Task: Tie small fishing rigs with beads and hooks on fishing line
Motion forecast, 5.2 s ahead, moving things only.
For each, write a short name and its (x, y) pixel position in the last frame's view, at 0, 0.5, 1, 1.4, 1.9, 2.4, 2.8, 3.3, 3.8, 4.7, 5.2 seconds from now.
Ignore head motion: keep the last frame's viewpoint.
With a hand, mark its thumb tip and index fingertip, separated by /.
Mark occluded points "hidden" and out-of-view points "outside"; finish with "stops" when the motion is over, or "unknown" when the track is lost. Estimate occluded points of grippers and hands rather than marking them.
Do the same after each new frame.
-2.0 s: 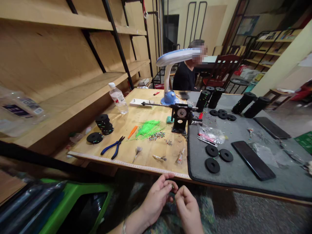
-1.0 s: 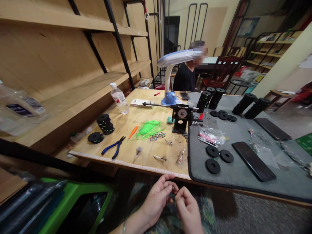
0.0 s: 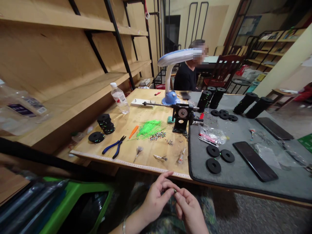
thin fishing line rig with beads and swivel: (175, 191) (175, 191) (177, 191) (174, 191) (172, 191) (171, 182) (173, 184) (178, 197) (173, 185) (171, 158) (177, 169)
bundle of pinkish stopper beads on wires: (181, 156) (181, 156) (181, 156) (181, 156) (181, 156) (181, 156) (181, 156) (181, 156) (181, 156) (181, 148) (179, 149)
left hand: (173, 188)/(173, 172) (173, 190)/(174, 169) (176, 190)/(177, 188) (173, 183)/(173, 189) (175, 182)/(171, 188) (163, 176)/(159, 180) (170, 178)/(166, 183) (178, 196)/(169, 199) (159, 176)/(149, 183) (161, 159)/(154, 169) (164, 170)/(158, 181)
right hand: (176, 191)/(176, 200) (176, 190)/(174, 197) (178, 190)/(177, 198) (175, 190)/(175, 197) (173, 193)/(171, 200) (179, 189)/(183, 198) (176, 192)/(182, 202) (178, 198)/(182, 207) (184, 191)/(188, 200) (181, 157)/(180, 159) (192, 163)/(189, 159)

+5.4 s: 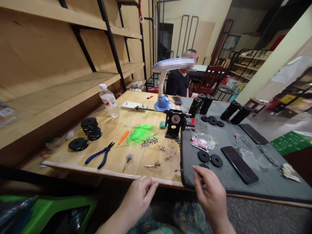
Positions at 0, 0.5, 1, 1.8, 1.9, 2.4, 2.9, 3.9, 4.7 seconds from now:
thin fishing line rig with beads and swivel: (171, 177) (161, 183) (153, 177) (161, 176) (161, 173) (158, 164) (162, 166) (165, 184) (176, 184)
left hand: (158, 182)/(150, 195) (162, 184)/(159, 190) (148, 171)/(154, 182) (142, 159)/(142, 171) (142, 158)/(141, 170) (137, 160)/(137, 170) (146, 166)/(146, 177) (165, 180)/(165, 193) (180, 187)/(178, 197)
right hand: (194, 176)/(191, 168) (158, 199)/(154, 185) (168, 191)/(165, 174) (181, 191)/(182, 198) (185, 183)/(186, 190) (180, 169)/(178, 171) (183, 165)/(180, 163) (161, 196)/(157, 193) (177, 180)/(176, 184)

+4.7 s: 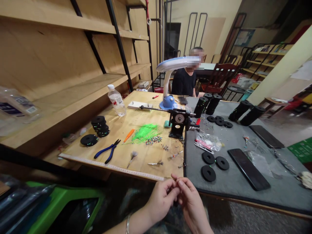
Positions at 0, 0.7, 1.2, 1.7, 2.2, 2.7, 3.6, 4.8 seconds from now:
thin fishing line rig with beads and swivel: (177, 184) (179, 181) (175, 183) (171, 186) stops
bundle of dark stopper beads on wires: (156, 163) (158, 162) (161, 180) (164, 191) (165, 190) (165, 191) (164, 187) (165, 185)
left hand: (181, 187)/(179, 197) (157, 169)/(160, 161) (168, 177)/(164, 176) (172, 187)/(166, 190) (174, 185)/(169, 187) (172, 183)/(169, 187) (170, 181)/(166, 187) (171, 183)/(167, 188)
right hand: (179, 180)/(178, 184) (180, 178)/(180, 184) (176, 180)/(176, 186) (171, 183)/(171, 189) (171, 182)/(171, 189) (171, 182)/(171, 190) (168, 185)/(170, 194) (169, 186)/(171, 193)

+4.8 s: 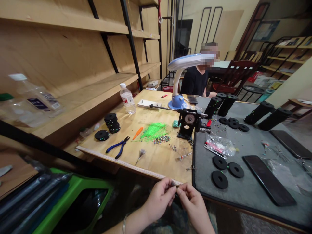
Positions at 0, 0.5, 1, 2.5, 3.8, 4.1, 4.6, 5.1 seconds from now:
thin fishing line rig with beads and swivel: (177, 188) (178, 189) (179, 189) (184, 188) (180, 182) (180, 182) (176, 181) (181, 181)
bundle of dark stopper beads on wires: (173, 187) (173, 188) (174, 189) (171, 192) (158, 173) (168, 179) (166, 179) (166, 181)
left hand: (179, 186)/(175, 191) (179, 189)/(176, 192) (178, 192)/(176, 198) (177, 194)/(175, 195) (166, 174)/(166, 174) (179, 181)/(176, 182) (175, 176)/(174, 182) (172, 176)/(172, 175)
right hand: (177, 188)/(179, 196) (178, 188)/(178, 192) (180, 185)/(182, 191) (183, 185)/(183, 190) (182, 180)/(184, 187) (178, 181)/(181, 189) (177, 180)/(176, 171) (179, 178)/(181, 184)

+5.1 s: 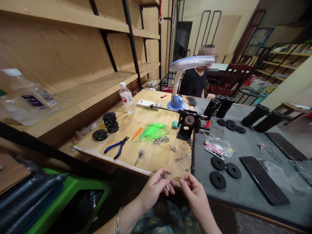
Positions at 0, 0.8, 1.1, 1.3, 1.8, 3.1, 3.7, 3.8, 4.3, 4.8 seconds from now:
bundle of dark stopper beads on wires: (166, 182) (169, 185) (169, 185) (168, 188) (167, 181) (173, 184) (173, 183) (173, 183) (173, 182) (172, 184)
left hand: (172, 177)/(171, 176) (177, 182)/(170, 182) (178, 182)/(172, 183) (180, 186)/(177, 183) (179, 182)/(176, 186) (181, 183)/(173, 184) (179, 184)/(174, 188) (179, 184)/(174, 187) (182, 183)/(177, 182) (179, 180)/(175, 184)
right hand: (179, 178)/(181, 185) (184, 179)/(183, 185) (184, 178)/(184, 183) (184, 178)/(183, 183) (178, 186)/(177, 190) (180, 180)/(179, 185) (178, 180)/(178, 184) (178, 180)/(178, 184) (179, 180)/(179, 186) (180, 182)/(181, 191)

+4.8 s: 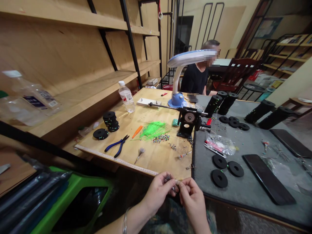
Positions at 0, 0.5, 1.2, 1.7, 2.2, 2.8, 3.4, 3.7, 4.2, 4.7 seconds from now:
thin fishing line rig with beads and swivel: (178, 183) (178, 183) (179, 182) (179, 182) (181, 182) (181, 182) (181, 182) (179, 184) (177, 182) (185, 177)
bundle of dark stopper beads on wires: (171, 183) (171, 182) (171, 182) (170, 184) (171, 183) (169, 183) (170, 183) (168, 183) (167, 175) (156, 157)
left hand: (179, 179)/(174, 182) (179, 178)/(174, 182) (179, 181)/(174, 183) (177, 182)/(176, 186) (178, 185)/(176, 188) (177, 184)/(176, 184) (178, 189)/(177, 188) (179, 185)/(177, 188) (173, 176)/(174, 176) (163, 156)/(164, 156)
right hand: (179, 181)/(181, 189) (179, 181)/(180, 191) (179, 180)/(179, 187) (178, 180)/(177, 184) (183, 177)/(181, 183) (183, 179)/(180, 184) (181, 178)/(181, 185) (179, 179)/(178, 183) (175, 185)/(179, 189) (180, 176)/(184, 181)

